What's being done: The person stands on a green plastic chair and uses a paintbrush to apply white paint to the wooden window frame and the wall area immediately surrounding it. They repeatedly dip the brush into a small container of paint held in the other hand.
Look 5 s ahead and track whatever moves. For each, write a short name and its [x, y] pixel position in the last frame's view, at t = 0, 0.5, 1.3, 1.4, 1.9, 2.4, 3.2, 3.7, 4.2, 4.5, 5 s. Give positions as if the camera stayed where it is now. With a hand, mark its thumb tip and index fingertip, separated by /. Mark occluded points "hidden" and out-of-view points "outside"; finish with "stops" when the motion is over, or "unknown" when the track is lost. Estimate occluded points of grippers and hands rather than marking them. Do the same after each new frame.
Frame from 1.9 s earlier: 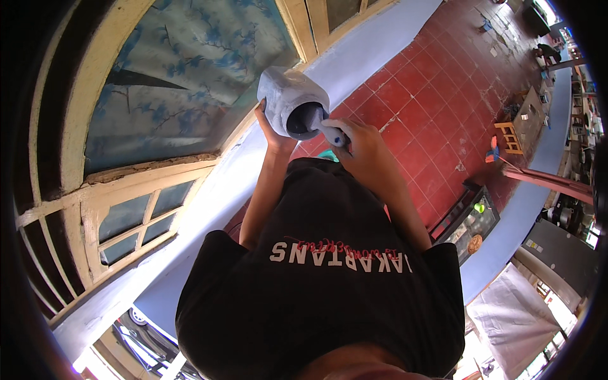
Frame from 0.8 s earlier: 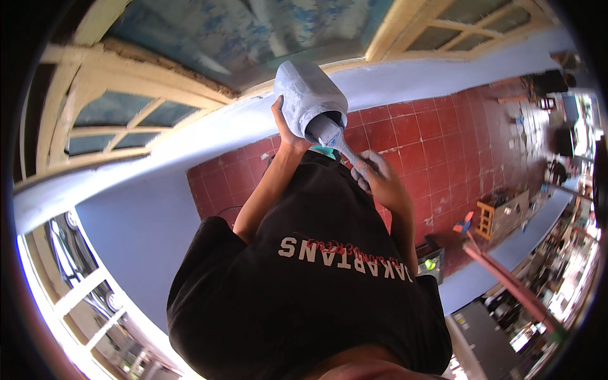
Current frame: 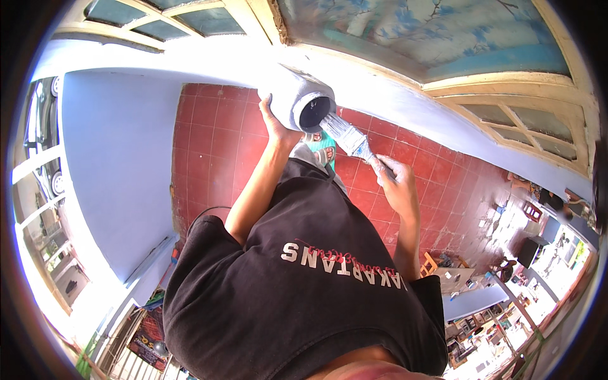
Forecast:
paint-covered plastic jar: [300, 99] [304, 94] [293, 86] [289, 88] [262, 88] [254, 93] [235, 97] [234, 98] [230, 100] [230, 93] [250, 88]
paintbrush: [359, 146] [353, 126] [342, 111] [349, 112] [340, 66] hidden hidden hidden hidden hidden hidden
left hand: [266, 94]/[291, 83] [269, 90]/[290, 77] [257, 83]/[282, 71] [252, 86]/[276, 72] [234, 92]/[258, 74] [227, 101]/[250, 80] [210, 110]/[232, 86] [211, 109]/[230, 87] [206, 113]/[224, 89] [206, 103]/[227, 83] [221, 95]/[246, 76]
right hand: [374, 163]/[371, 158] [368, 147]/[364, 133] [365, 122]/[359, 113] [372, 120]/[366, 114] [368, 95]/[354, 76] unknown

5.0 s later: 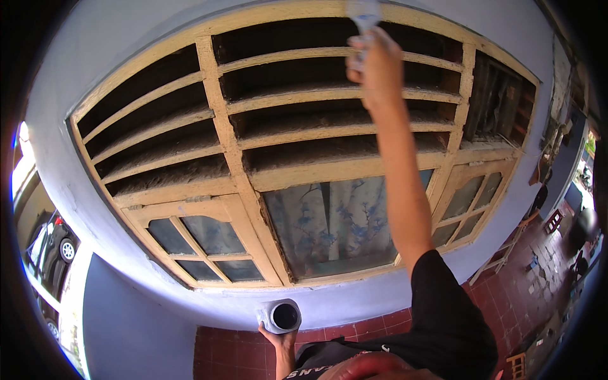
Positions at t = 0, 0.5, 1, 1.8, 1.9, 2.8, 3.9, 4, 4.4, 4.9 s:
paint-covered plastic jar: [279, 315] [276, 319] [276, 317] [277, 318] [279, 316] [291, 319] [322, 315] [328, 313] [330, 299] [331, 295]
paintbrush: [365, 18] [347, 24] [450, 35] [417, 30] [450, 37] [422, 35] [410, 29] [438, 37] [499, 66] [390, 20]
left hand: [259, 322]/[274, 308] [255, 325]/[270, 310] [255, 323]/[270, 308] [261, 320]/[270, 310] [260, 320]/[273, 307] [275, 323]/[286, 310] [300, 319]/[316, 306] [310, 314]/[324, 306] [310, 299]/[329, 288] [315, 296]/[331, 288]
right hand: [366, 28]/[357, 38] [356, 34]/[348, 38] [449, 48]/[441, 46] [424, 40]/[414, 42] [457, 50]/[448, 50] [431, 48]/[424, 50] [418, 39]/[407, 44] [450, 47]/[432, 46] [500, 66]/[492, 62] [400, 39]/[392, 52]

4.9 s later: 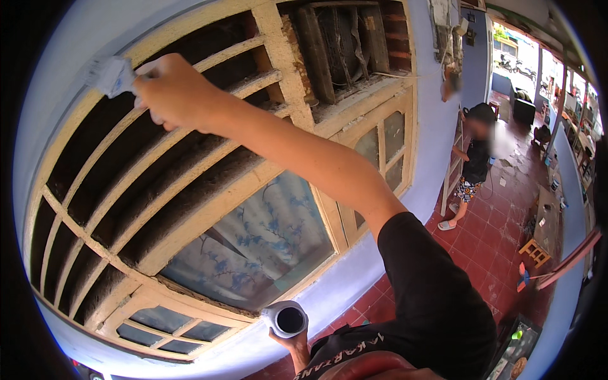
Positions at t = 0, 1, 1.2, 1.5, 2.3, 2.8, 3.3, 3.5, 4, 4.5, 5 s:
paint-covered plastic jar: [286, 318] [323, 299] [331, 282] [324, 275] [295, 303] [290, 317] [297, 313] [296, 314] [299, 311] [298, 312] [287, 322]
paintbrush: [120, 77] [412, 319] [419, 295] [419, 253] [332, 306] [327, 311] [335, 308] [343, 303] [325, 308] [341, 295] [319, 305]
left hand: [271, 326]/[282, 311] [300, 296]/[320, 289] [307, 281]/[327, 272] [295, 274]/[315, 261] [270, 310]/[282, 294] [268, 325]/[278, 308] [275, 322]/[284, 307] [275, 323]/[285, 308] [277, 322]/[290, 304] [277, 322]/[288, 305] [265, 334]/[274, 317]
right hand: [140, 85]/[143, 103] [414, 321]/[408, 328] [425, 302]/[419, 302] [429, 271]/[425, 261] [339, 311]/[331, 302] [336, 307]/[337, 309] [347, 305]/[353, 306] [356, 298]/[359, 300] [344, 310]/[331, 305] [360, 295]/[349, 291] [330, 295]/[328, 295]

